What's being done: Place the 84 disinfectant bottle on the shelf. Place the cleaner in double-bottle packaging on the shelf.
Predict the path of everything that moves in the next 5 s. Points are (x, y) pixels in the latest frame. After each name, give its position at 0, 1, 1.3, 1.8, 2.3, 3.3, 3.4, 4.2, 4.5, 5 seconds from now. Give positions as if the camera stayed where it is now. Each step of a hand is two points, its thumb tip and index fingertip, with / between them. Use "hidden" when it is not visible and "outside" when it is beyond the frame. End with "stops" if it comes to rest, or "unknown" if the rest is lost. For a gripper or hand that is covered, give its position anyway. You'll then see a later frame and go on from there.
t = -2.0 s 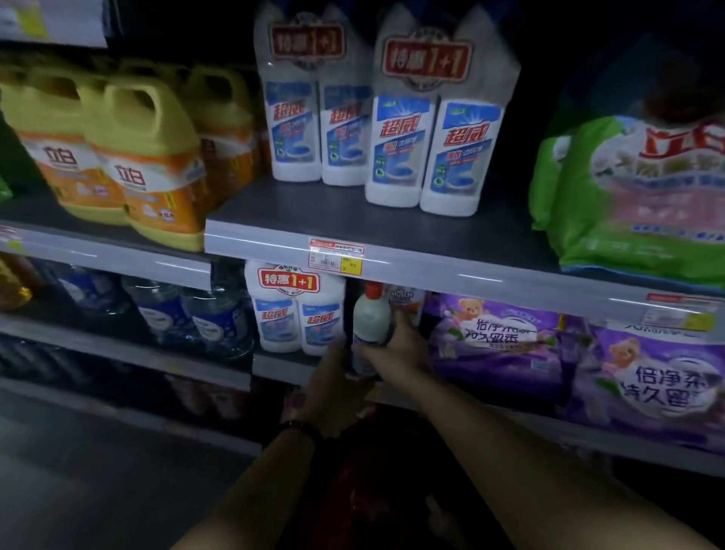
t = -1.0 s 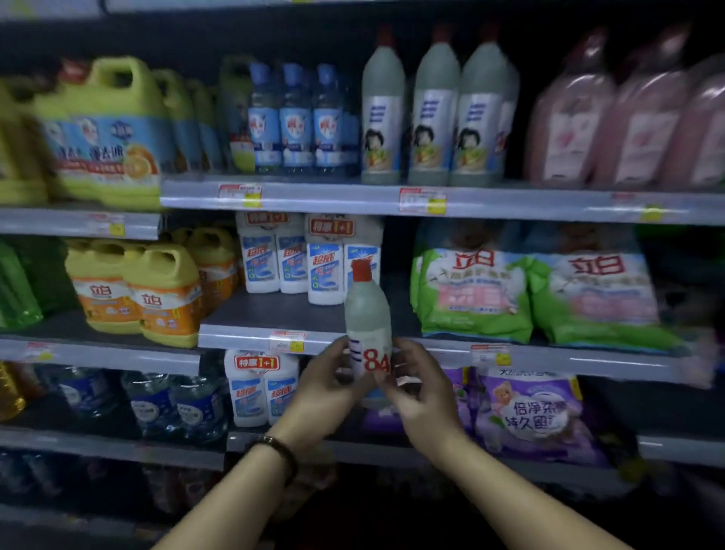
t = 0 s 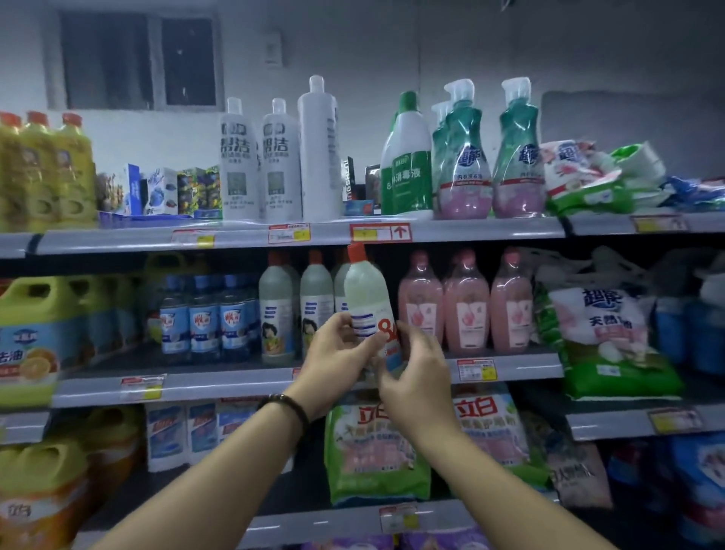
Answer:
84 disinfectant bottle with red cap: (370, 308) (392, 302) (387, 302) (394, 305) stops
left hand: (383, 338)/(372, 324) (389, 334)/(381, 311) (381, 334)/(381, 318) (328, 413)/(335, 401) outside outside outside outside outside outside
right hand: (373, 352)/(393, 320) (390, 315)/(387, 313) (385, 335)/(397, 318) (355, 372)/(365, 355) outside outside outside outside outside outside

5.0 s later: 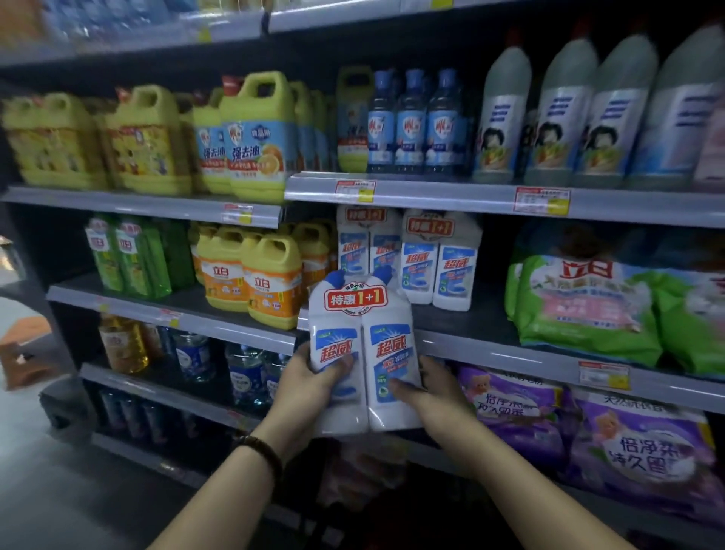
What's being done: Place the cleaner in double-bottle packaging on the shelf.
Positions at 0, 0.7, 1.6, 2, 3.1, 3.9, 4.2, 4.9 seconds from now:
white and blue cleaner twin pack: (361, 353) (370, 273) (360, 254) stops
left hand: (354, 358)/(342, 350) (354, 287)/(353, 279) (345, 277)/(336, 256) (346, 287)/(332, 269) (402, 411)/(403, 407) unknown
right hand: (389, 385)/(390, 365) (388, 295)/(394, 286) (371, 293)/(392, 275) (358, 305)/(375, 281) (419, 405)/(422, 391) unknown

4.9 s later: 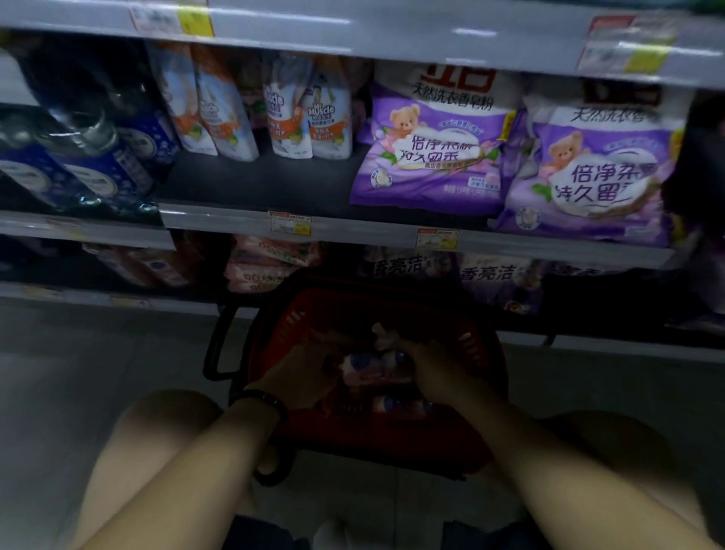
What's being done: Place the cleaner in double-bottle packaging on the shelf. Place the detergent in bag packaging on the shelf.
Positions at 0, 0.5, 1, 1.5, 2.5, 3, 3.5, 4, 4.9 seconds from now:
white and blue cleaner twin pack: (376, 370) (388, 325) (331, 152) outside outside outside outside outside outside
left hand: (340, 368)/(348, 352) (367, 364)/(352, 301) (289, 178)/(276, 146) outside outside outside outside outside (354, 368)/(351, 358)
right hand: (400, 367)/(378, 335) (414, 288)/(423, 287) outside outside outside outside outside outside unknown

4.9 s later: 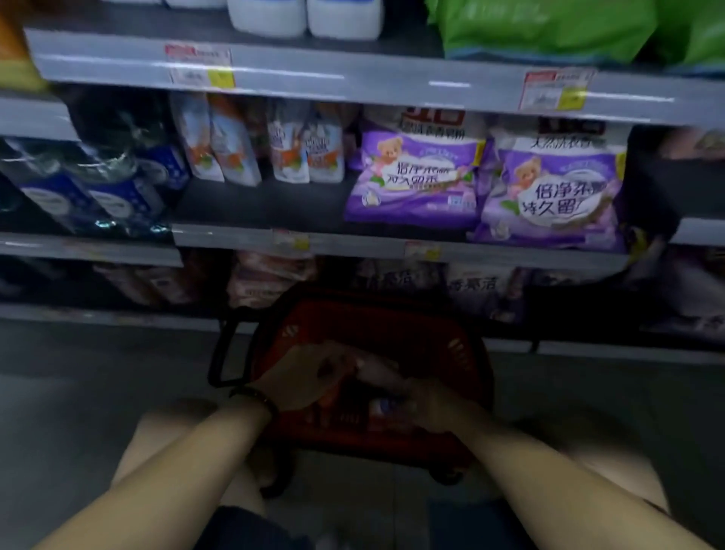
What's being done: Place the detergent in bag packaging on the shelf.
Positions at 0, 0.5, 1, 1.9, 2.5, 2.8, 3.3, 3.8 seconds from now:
white and blue cleaner twin pack: (389, 412) (389, 412) (390, 390) (344, 173) outside outside outside outside
left hand: (350, 365)/(348, 359) (346, 368)/(347, 364) (345, 372)/(343, 367) (310, 183)/(297, 158) outside outside outside outside

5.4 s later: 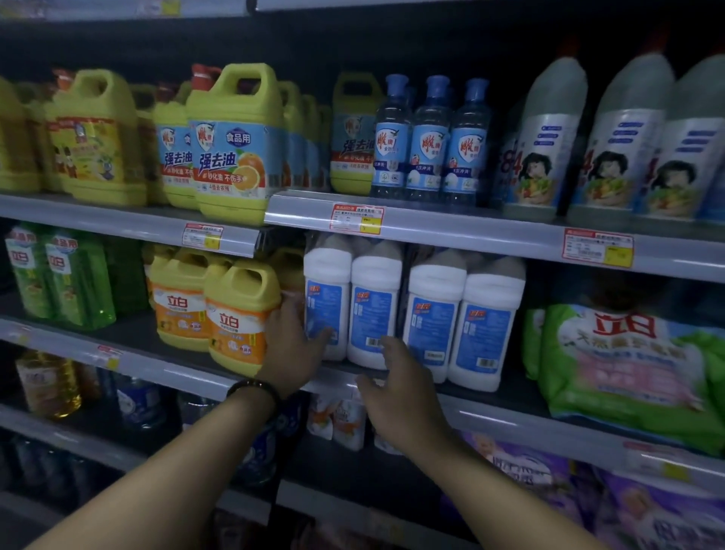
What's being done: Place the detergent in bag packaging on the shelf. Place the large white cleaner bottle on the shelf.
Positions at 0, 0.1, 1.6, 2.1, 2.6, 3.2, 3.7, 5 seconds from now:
orange spray cleaner and refill bag pack: hidden hidden hidden outside outside outside outside (408, 476)
left hand: (330, 327)/(314, 299) (336, 353)/(316, 322) unknown
right hand: (362, 372)/(371, 333) (371, 398)/(372, 368) unknown

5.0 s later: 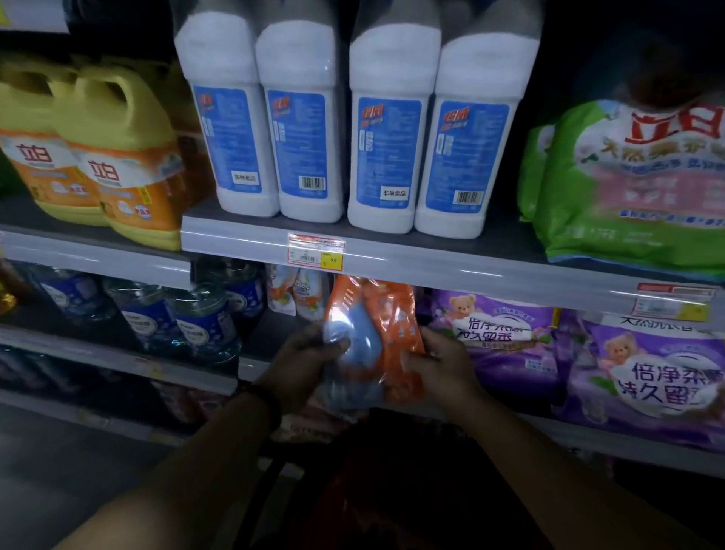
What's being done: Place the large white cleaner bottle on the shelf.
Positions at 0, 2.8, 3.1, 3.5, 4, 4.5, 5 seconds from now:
orange spray cleaner and refill bag pack: (372, 342) (381, 323) stops
orange spray cleaner and refill bag pack: hidden outside outside outside outside (354, 475) (264, 433)
left hand: (348, 345)/(352, 338) (324, 504)/(310, 520) (335, 535)/(324, 501) outside/(351, 532) outside/(335, 524) (377, 521)/(277, 464) (265, 434)/(269, 431)
right hand: (402, 359)/(397, 342) outside/(354, 518) (374, 549)/(382, 501) (415, 498)/(415, 460) (408, 470)/(398, 440) (337, 544)/(364, 508) (314, 456)/(339, 422)

